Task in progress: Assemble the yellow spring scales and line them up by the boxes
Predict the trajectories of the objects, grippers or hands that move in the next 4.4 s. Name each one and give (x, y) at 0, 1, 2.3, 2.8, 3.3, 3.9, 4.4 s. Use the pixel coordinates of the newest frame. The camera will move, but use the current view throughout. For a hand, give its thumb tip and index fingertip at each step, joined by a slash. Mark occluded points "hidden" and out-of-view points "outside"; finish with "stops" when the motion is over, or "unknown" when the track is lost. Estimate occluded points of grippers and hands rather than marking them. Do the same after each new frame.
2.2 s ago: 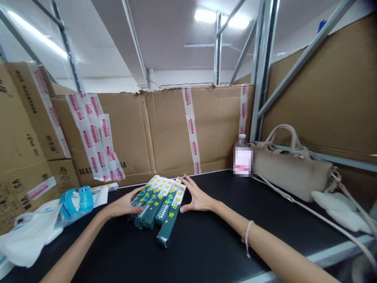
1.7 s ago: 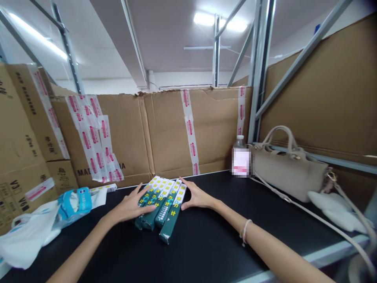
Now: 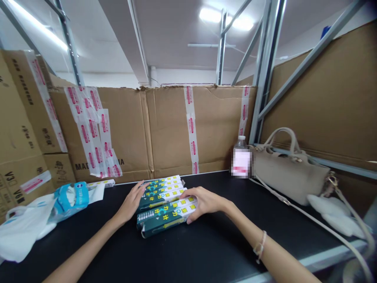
long green and white box: (169, 219) (166, 201) (169, 201) (171, 201) (170, 192) (166, 188) (165, 189)
long green and white box: (164, 210) (165, 192) (171, 193) (170, 190) (172, 183) (164, 180) (165, 184)
long green and white box: (162, 199) (166, 186) (171, 187) (172, 185) (171, 180) (165, 176) (166, 179)
long green and white box: (161, 190) (167, 181) (171, 180) (169, 180) (168, 175) (165, 172) (166, 175)
long green and white box: (161, 182) (165, 177) (168, 176) (167, 178) (167, 173) stops
left hand: (143, 188)/(149, 183) (143, 185)/(143, 179) (162, 206)/(155, 186) (163, 205)/(156, 187) (162, 193)/(154, 179) (157, 189)/(144, 173) (163, 197)/(165, 187)
right hand: (189, 226)/(180, 202) (179, 187)/(179, 175) (187, 178)/(187, 175) (184, 171)/(184, 169) unknown

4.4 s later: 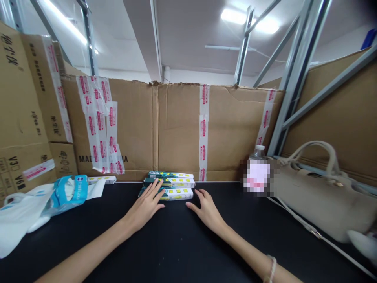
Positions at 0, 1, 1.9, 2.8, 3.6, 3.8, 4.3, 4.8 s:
long green and white box: (167, 194) (160, 202) (156, 199) (160, 197) (162, 202) (161, 201) (159, 202) (151, 192)
yellow spring scale: hidden hidden hidden hidden hidden hidden (192, 195) (203, 198)
left hand: (165, 203)/(168, 192) (157, 202)/(163, 197) (157, 199)/(160, 195) (160, 201)/(163, 191) (163, 203)/(164, 196) (162, 202)/(163, 196) (162, 203)/(162, 196) (154, 194)/(158, 184)
right hand: (188, 203)/(193, 192) (184, 208)/(184, 204) (189, 201)/(186, 203) (191, 197)/(187, 195) (189, 205)/(188, 203) (189, 200)/(189, 202) (205, 183)/(205, 189) (211, 187)/(210, 185)

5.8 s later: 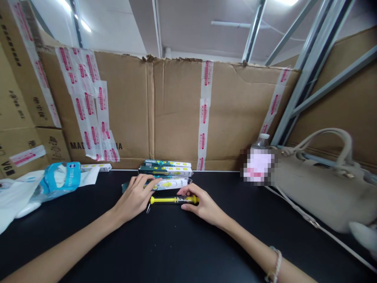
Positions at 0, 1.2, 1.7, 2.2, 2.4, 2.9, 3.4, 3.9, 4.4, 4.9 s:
long green and white box: (155, 185) (144, 186) (134, 186) (132, 185) (130, 187) stops
long green and white box: (164, 175) (164, 175) (164, 175) (168, 178) (168, 174) (162, 177) (160, 188) (158, 190) (155, 188) (154, 187)
left hand: (151, 188)/(162, 178) (139, 189)/(149, 183) (130, 187)/(142, 176) (140, 189)/(146, 179) (153, 196)/(156, 185) (151, 191)/(153, 170) (149, 192)/(148, 176) (152, 192)/(149, 181) (150, 190)/(146, 179) (150, 190)/(145, 178)
right hand: (181, 206)/(179, 195) (194, 188)/(189, 183) (188, 180)/(188, 170) (190, 183)/(193, 176) (189, 181)/(191, 175) (192, 184)/(190, 176) (188, 193)/(187, 182) (201, 180)/(196, 176) (195, 186)/(188, 182) (194, 185)/(190, 185)

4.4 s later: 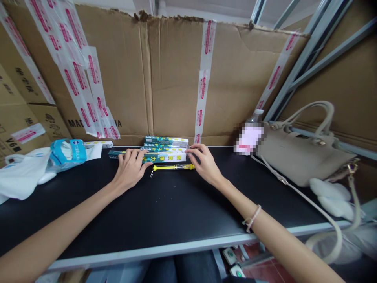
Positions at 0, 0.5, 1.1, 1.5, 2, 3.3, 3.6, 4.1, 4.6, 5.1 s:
long green and white box: (135, 155) (135, 155) (135, 155) (135, 155) (135, 155) (126, 158) (124, 160) (121, 164) (117, 164) (116, 164)
long green and white box: (156, 157) (156, 156) (162, 160) (161, 158) (141, 146) (133, 152) (132, 153) (137, 159) (129, 158) (125, 157)
yellow spring scale: (174, 167) (174, 167) (174, 167) (174, 167) (174, 167) (174, 167) (173, 169) (182, 172) (179, 170) (176, 170)
yellow spring scale: hidden hidden hidden hidden (190, 146) (176, 164) (173, 163) (181, 165) (178, 164) (175, 163)
left hand: (151, 160)/(147, 152) (152, 160)/(146, 151) (151, 162)/(149, 151) (151, 161)/(147, 150) (135, 151)/(128, 143) (142, 154)/(130, 145) (139, 154)/(139, 148) (143, 161)/(146, 151) (141, 156)/(145, 150) (146, 160)/(147, 155)
right hand: (191, 155)/(185, 153) (190, 155)/(187, 155) (188, 161)/(183, 163) (189, 158)/(187, 158) (209, 143)/(207, 142) (187, 160)/(184, 162) (180, 171)/(178, 161) (191, 169)/(185, 160) (188, 172)/(185, 161) (192, 149)/(185, 145)

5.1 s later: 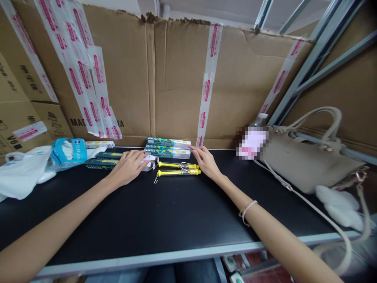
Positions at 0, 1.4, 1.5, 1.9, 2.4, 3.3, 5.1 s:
long green and white box: (167, 153) (158, 152) (158, 156) (163, 155) (163, 153) (160, 152) (128, 147)
left hand: (148, 161)/(149, 156) (147, 156)/(129, 144) (147, 156)/(131, 142) (144, 158)/(142, 151) (141, 157)/(138, 149) (140, 156)/(136, 150) (117, 142)/(113, 135)
right hand: (194, 152)/(188, 147) (186, 159)/(184, 158) (185, 160)/(185, 157) (189, 158)/(192, 152) (196, 154)/(194, 145) (193, 155)/(191, 157) unknown

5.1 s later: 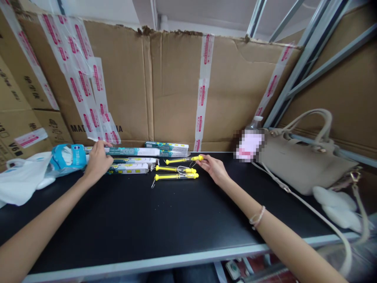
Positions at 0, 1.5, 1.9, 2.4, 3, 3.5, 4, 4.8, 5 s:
long green and white box: (167, 151) (167, 151) (167, 151) (169, 150) (155, 161) (150, 156) (152, 159) (139, 147) (129, 148)
yellow spring scale: hidden hidden hidden hidden hidden hidden hidden (190, 145) (199, 147)
left hand: (116, 147)/(113, 140) (141, 166)/(142, 155) (144, 168)/(143, 153) (147, 166)/(140, 144) (143, 165)/(148, 155) (141, 162)/(143, 153) (141, 163)/(144, 155) (129, 154)/(129, 145) (125, 153)/(126, 143)

